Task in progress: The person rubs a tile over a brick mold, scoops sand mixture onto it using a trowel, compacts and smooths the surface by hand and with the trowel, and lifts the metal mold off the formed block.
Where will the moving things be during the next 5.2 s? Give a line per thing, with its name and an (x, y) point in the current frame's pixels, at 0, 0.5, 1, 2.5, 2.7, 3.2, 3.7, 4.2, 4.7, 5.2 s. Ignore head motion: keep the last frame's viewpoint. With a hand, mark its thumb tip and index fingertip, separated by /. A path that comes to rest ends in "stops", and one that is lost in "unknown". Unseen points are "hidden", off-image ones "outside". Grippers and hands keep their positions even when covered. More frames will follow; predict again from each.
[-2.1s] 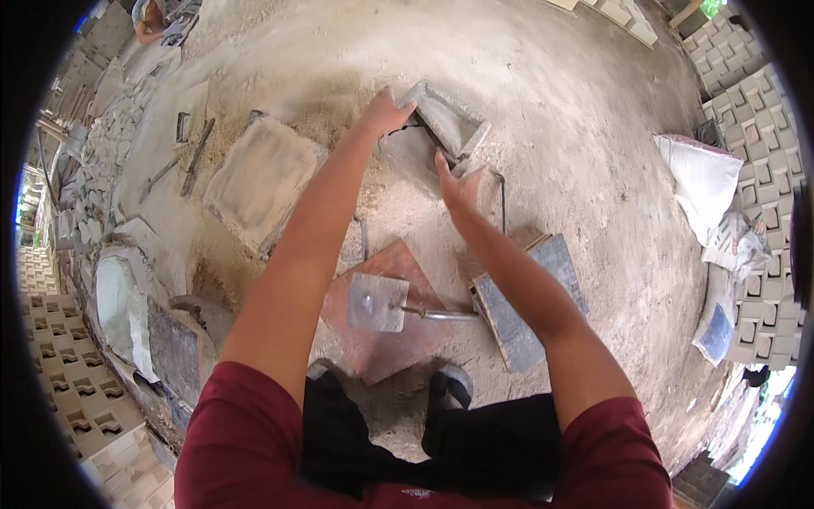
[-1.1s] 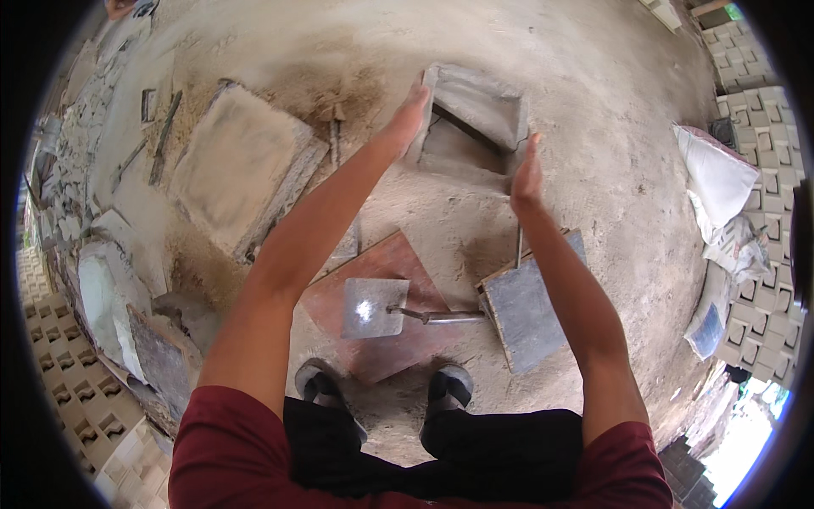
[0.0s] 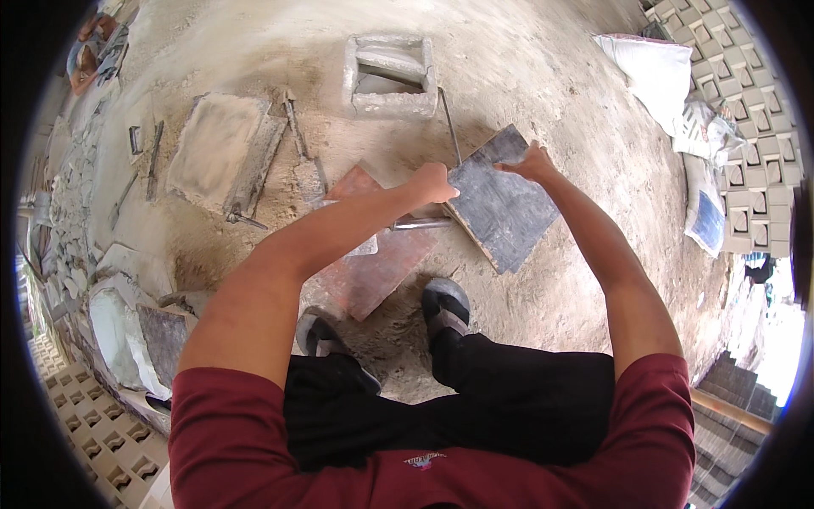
dark blue-gray square tile: (504, 201) (499, 122) (396, 50) (377, 64) stops
sand-filled metal brick mold: (225, 155) (225, 155) (225, 155) (225, 155) (225, 155) (239, 143) (241, 153) (239, 153) (229, 170) (206, 136)
left hand: (460, 194)/(440, 180) (451, 108)/(439, 106) (350, 68)/(345, 74) (201, 141)/(185, 138) (159, 172)/(149, 181) (192, 140)/(187, 151) (185, 153)/(186, 177) (186, 142)/(190, 160) (176, 171)/(181, 185) (150, 157)/(162, 166)
right hand: (497, 170)/(537, 142) (528, 80)/(555, 83) (457, 51)/(468, 73) (288, 77)/(301, 50) (253, 98)/(277, 81) (276, 99)/(286, 104) (268, 88)/(275, 96) (260, 92)/(275, 94) (247, 105)/(260, 115) (212, 74)/(228, 77)

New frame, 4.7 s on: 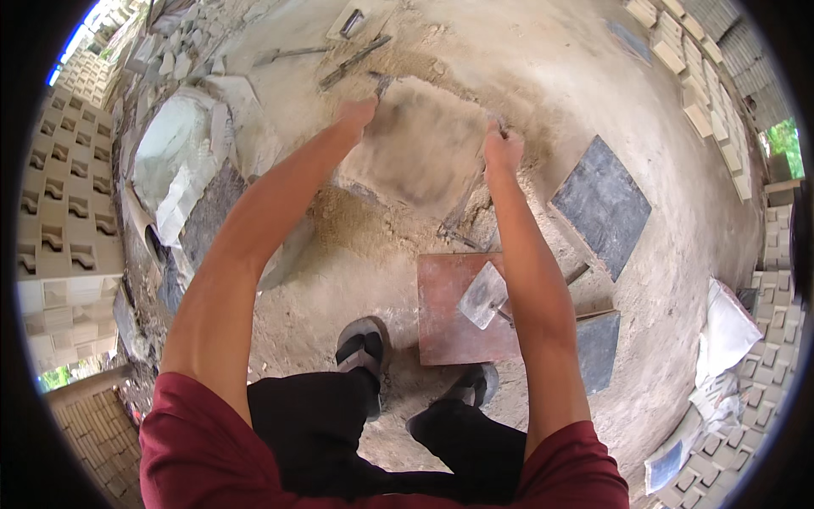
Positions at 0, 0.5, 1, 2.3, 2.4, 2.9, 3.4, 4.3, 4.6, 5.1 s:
sand-filled metal brick mold: (420, 146) (435, 103) (434, 108) (390, 137) (401, 138) (402, 136) (388, 130) (405, 134) (398, 135) (387, 155)
left hand: (373, 95)/(362, 108) (369, 60)/(366, 77) (355, 60)/(360, 81) (324, 94)/(329, 107) (325, 95)/(331, 108) (339, 95)/(323, 113) (321, 42)/(298, 42) (324, 73)/(306, 90) (324, 80)/(309, 111) (326, 83)/(310, 114)
right hand: (489, 119)/(487, 135) (498, 68)/(503, 84) (498, 104)/(502, 120) (460, 96)/(470, 95) (458, 95)/(468, 101) (462, 99)/(472, 104) (486, 123)/(484, 127) (468, 128)/(462, 148) (450, 136)/(449, 146) (436, 159)/(433, 174)

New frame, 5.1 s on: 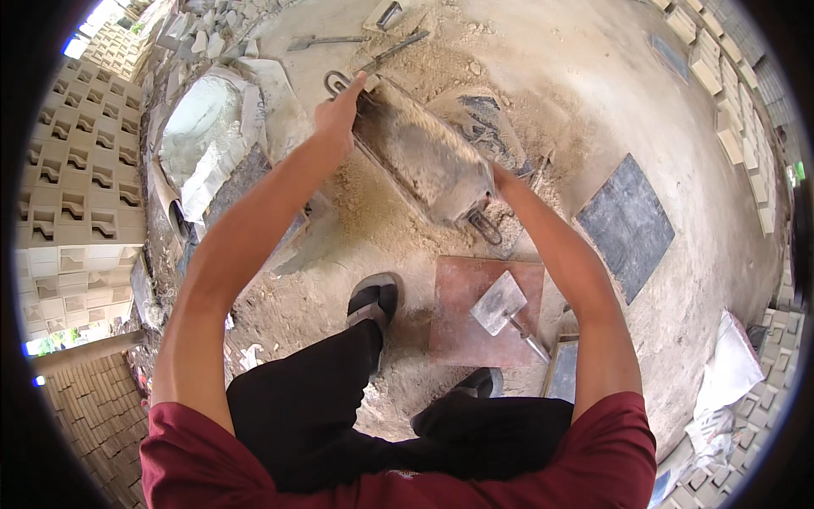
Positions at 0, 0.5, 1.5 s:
sand-filled metal brick mold: (417, 153) (410, 167) (407, 174)
left hand: (359, 76)/(342, 105) (355, 87)/(344, 115) (400, 127)/(347, 150)
right hand: (466, 160)/(461, 174) (463, 167)/(462, 183) (462, 169)/(464, 192)

